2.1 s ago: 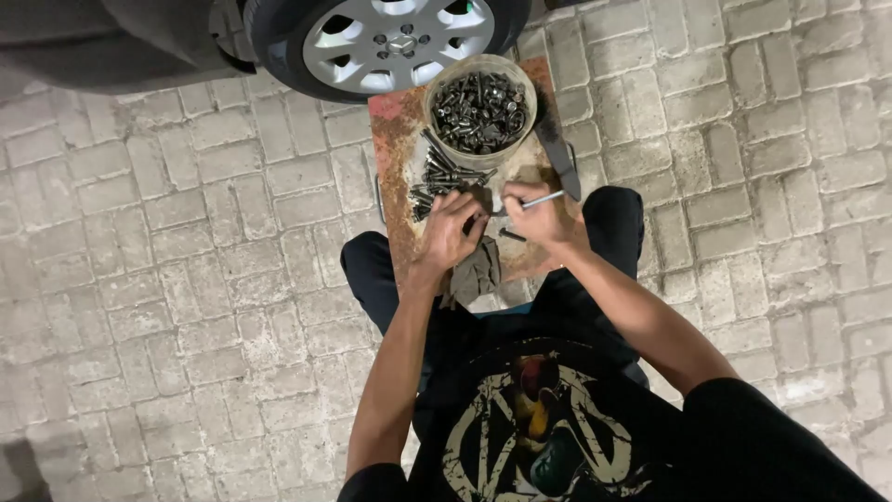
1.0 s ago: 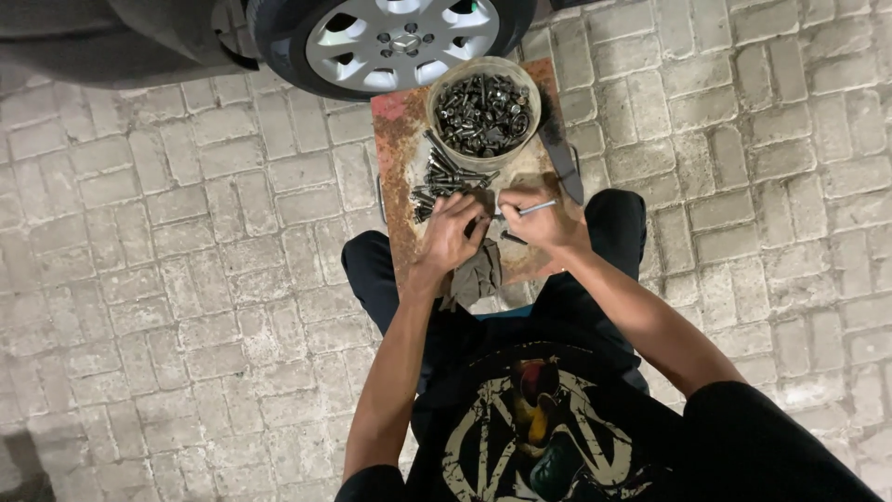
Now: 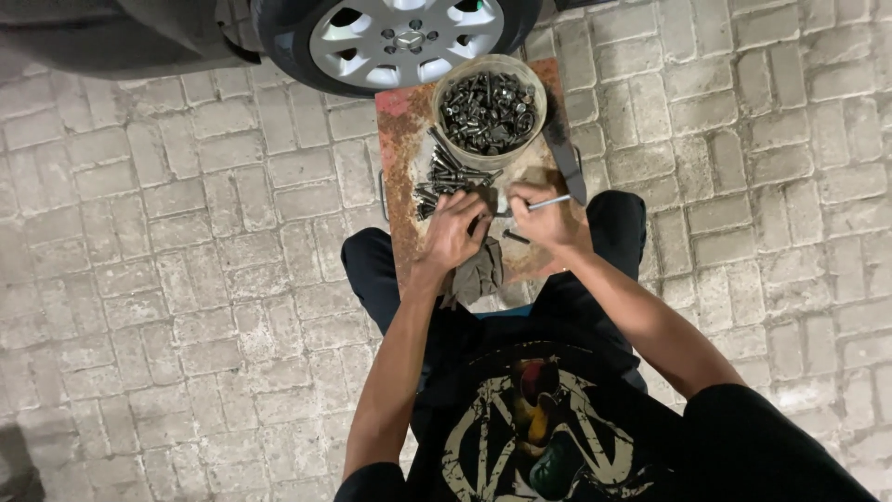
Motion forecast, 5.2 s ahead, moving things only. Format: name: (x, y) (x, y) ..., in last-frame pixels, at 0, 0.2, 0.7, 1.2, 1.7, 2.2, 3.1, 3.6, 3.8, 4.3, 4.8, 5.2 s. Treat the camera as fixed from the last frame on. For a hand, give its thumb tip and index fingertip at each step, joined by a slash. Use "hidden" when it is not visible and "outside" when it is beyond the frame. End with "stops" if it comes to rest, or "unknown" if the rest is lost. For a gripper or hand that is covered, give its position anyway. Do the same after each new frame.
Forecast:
small wire brush with silver handle: (535, 206) (522, 212) (523, 213) (522, 213) (524, 211) (530, 210) (515, 212) (562, 197) (553, 209) (540, 203) (542, 205) (547, 199)
right hand: (514, 192)/(512, 210) (517, 191)/(517, 211) (512, 190)/(515, 214) (503, 193)/(515, 212) (508, 194)/(505, 209) (505, 198)/(500, 212) (506, 193)/(493, 202) (544, 178)/(533, 174) (533, 193)/(527, 190) (530, 195)/(524, 210) stops

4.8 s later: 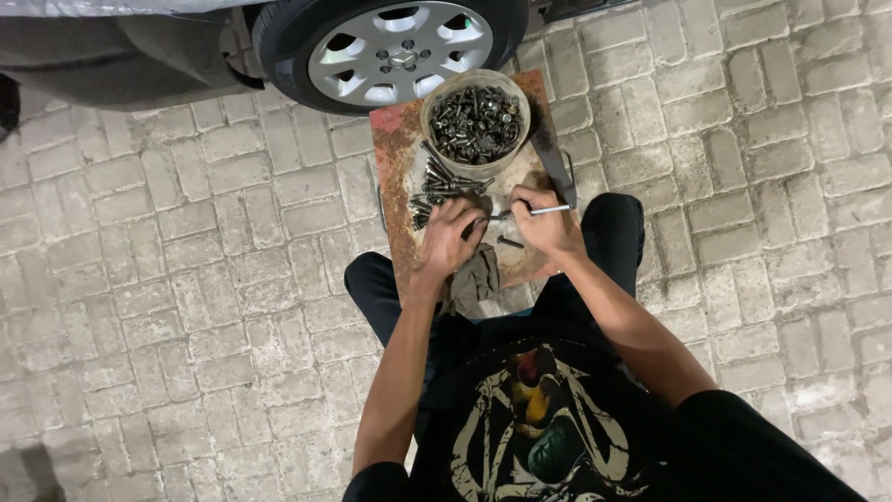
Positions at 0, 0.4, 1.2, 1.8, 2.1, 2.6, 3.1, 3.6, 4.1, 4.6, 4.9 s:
small wire brush with silver handle: (534, 211) (537, 205) (530, 206) (529, 209) (519, 213) stops
right hand: (521, 203)/(515, 217) (524, 198)/(517, 212) (517, 200)/(511, 214) (512, 199)/(512, 214) (508, 197)/(502, 211) (504, 191)/(505, 209) (509, 198)/(490, 207) (507, 204)/(497, 212) (503, 201)/(490, 213) (505, 196)/(492, 209) (503, 199)/(501, 213)

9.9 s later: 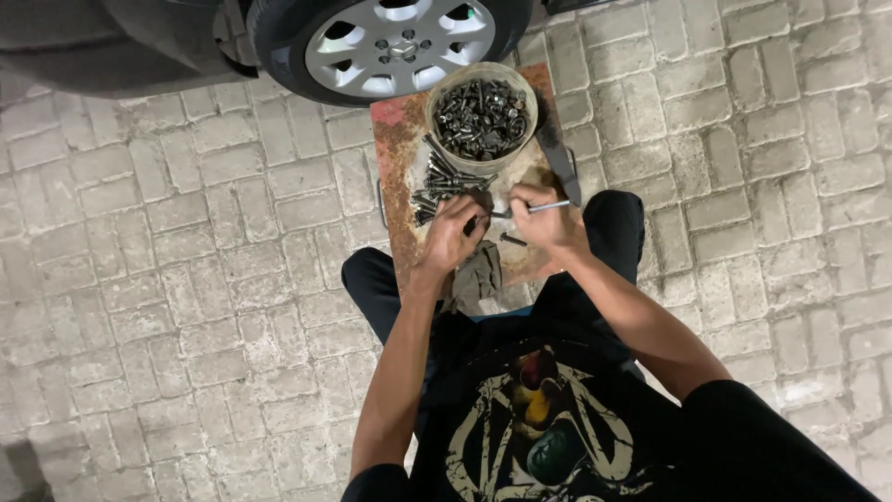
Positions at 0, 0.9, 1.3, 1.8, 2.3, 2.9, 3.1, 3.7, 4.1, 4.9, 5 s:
small wire brush with silver handle: (535, 208) (607, 243) (602, 264) (561, 238) stops
left hand: (487, 218)/(481, 222) (483, 213)/(477, 210) (442, 209)/(447, 204) (476, 142)/(474, 112) (484, 147)/(490, 94) (480, 105)/(480, 74) (478, 104)/(482, 83) (482, 127)/(473, 103) (478, 113)/(474, 102) (481, 123)/(480, 84) (476, 116)/(479, 78)
right hand: (515, 198)/(513, 213) (586, 222)/(574, 226) (581, 235)/(569, 236) (546, 212)/(536, 220) (547, 215)/(534, 227) (547, 214)/(534, 225) (548, 216)/(534, 226) stops

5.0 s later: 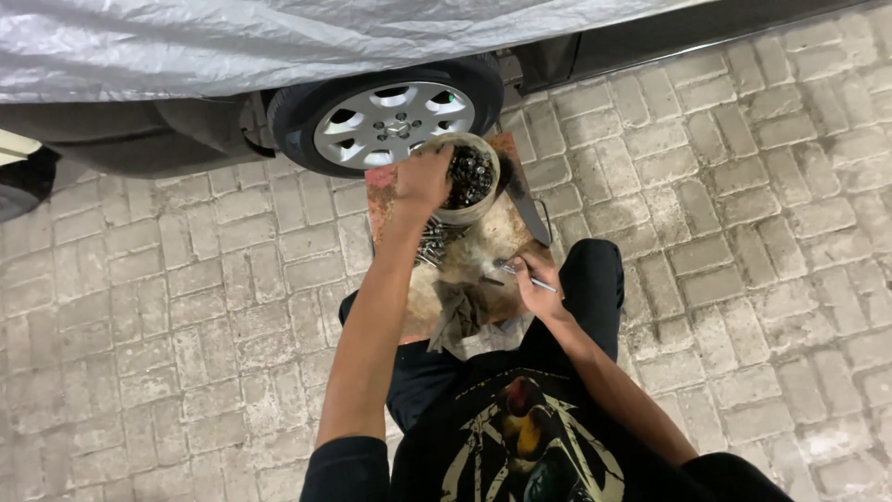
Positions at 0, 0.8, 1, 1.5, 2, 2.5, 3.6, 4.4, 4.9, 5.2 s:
small wire brush with silver handle: (528, 278) (528, 279) (527, 279) (536, 275) (515, 269) (502, 266) (505, 263) (508, 263) (498, 270) (499, 268)
left hand: (449, 178)/(450, 148) (448, 200)/(435, 198) (447, 199)/(433, 203) (455, 267)/(457, 261) (461, 268)/(461, 267) stops
right hand: (515, 255)/(507, 272) (517, 258)/(511, 273) (518, 257)/(514, 275) (528, 255)/(516, 270) (503, 257)/(496, 265) stops

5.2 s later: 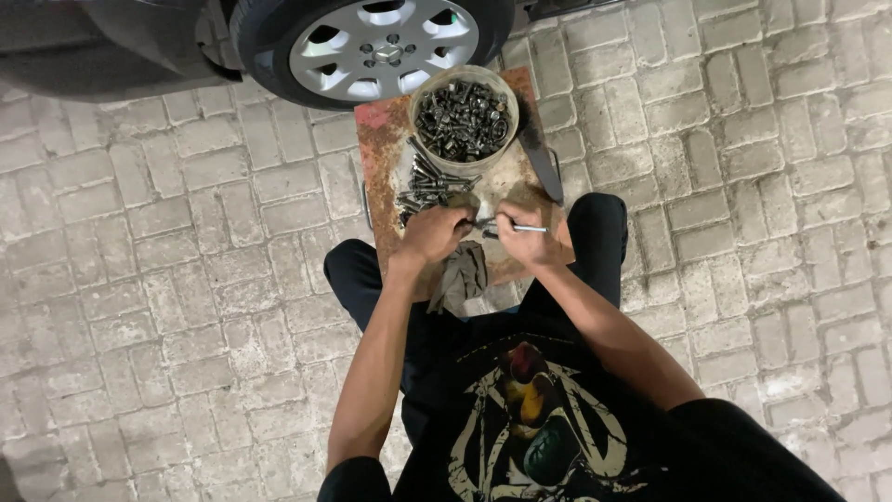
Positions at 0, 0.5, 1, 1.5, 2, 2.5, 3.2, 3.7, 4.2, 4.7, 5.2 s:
small wire brush with silver handle: (511, 227) (514, 228) (514, 229) (518, 225) (508, 222) (527, 207) (516, 208) (511, 214) (511, 221) stops
right hand: (511, 217)/(511, 231) (516, 224)/(515, 240) (505, 214)/(504, 232) (512, 217)/(512, 237) (500, 213)/(502, 229) (511, 183)/(499, 194) (499, 208)/(487, 206) (496, 207)/(499, 225) (499, 211)/(501, 228) (500, 208)/(500, 226) (492, 210)/(497, 226)

